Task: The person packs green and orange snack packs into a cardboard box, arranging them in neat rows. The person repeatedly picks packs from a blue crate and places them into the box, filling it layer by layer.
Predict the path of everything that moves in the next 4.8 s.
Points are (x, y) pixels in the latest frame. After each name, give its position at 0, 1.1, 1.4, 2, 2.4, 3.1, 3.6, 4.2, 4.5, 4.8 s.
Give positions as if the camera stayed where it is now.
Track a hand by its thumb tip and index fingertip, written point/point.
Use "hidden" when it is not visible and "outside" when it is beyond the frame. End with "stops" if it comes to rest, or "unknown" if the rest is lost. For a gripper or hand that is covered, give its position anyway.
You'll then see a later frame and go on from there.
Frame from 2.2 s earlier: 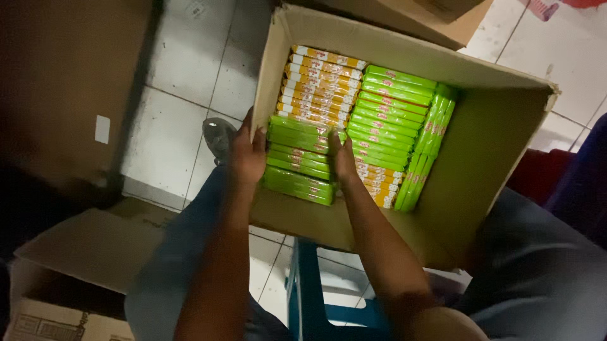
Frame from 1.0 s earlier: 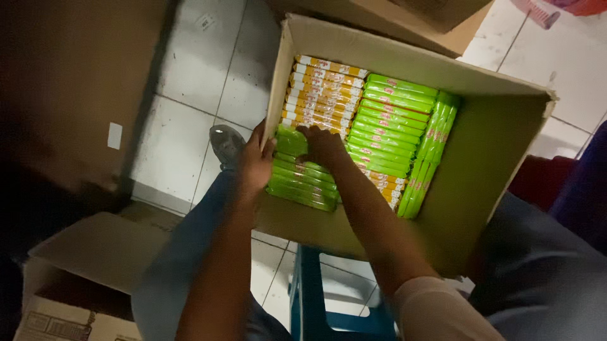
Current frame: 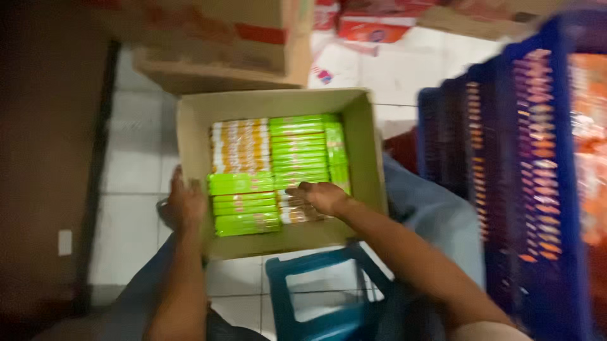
bunch of orange wafer packs: hidden outside outside outside outside (277, 190) (259, 167) (223, 154) (222, 159) (235, 158)
left hand: (195, 184)/(182, 172) outside outside outside (546, 332)/outside (289, 234)/(258, 204) (275, 226)/(260, 185) (192, 173)/(196, 153) (188, 165)/(196, 156) (210, 163)/(214, 148)
right hand: (317, 213)/(296, 192) outside outside outside outside (311, 219)/(318, 180) (260, 199)/(272, 162) (247, 175)/(237, 152) (246, 171)/(237, 156) (249, 156)/(250, 151)

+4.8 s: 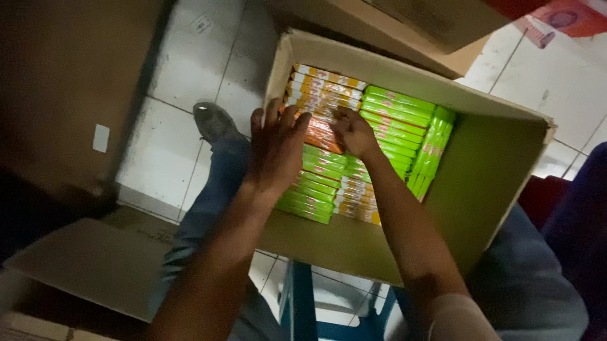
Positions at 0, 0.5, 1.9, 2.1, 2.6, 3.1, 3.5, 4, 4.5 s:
left hand: (294, 143)/(307, 124) (332, 159)/(332, 122) (323, 154)/(331, 127) (326, 158)/(328, 127) (347, 149)/(341, 131) (343, 131)/(336, 119) (301, 128)/(294, 114) (314, 140)/(306, 115) (320, 142)/(321, 117)
right hand: (330, 131)/(332, 121) (348, 180)/(345, 171) (345, 174)/(322, 176) (334, 176)/(323, 180) (329, 188)/(332, 169) (340, 178)/(341, 165) (343, 146)/(352, 131) (335, 146)/(342, 129) (346, 148)/(356, 133)

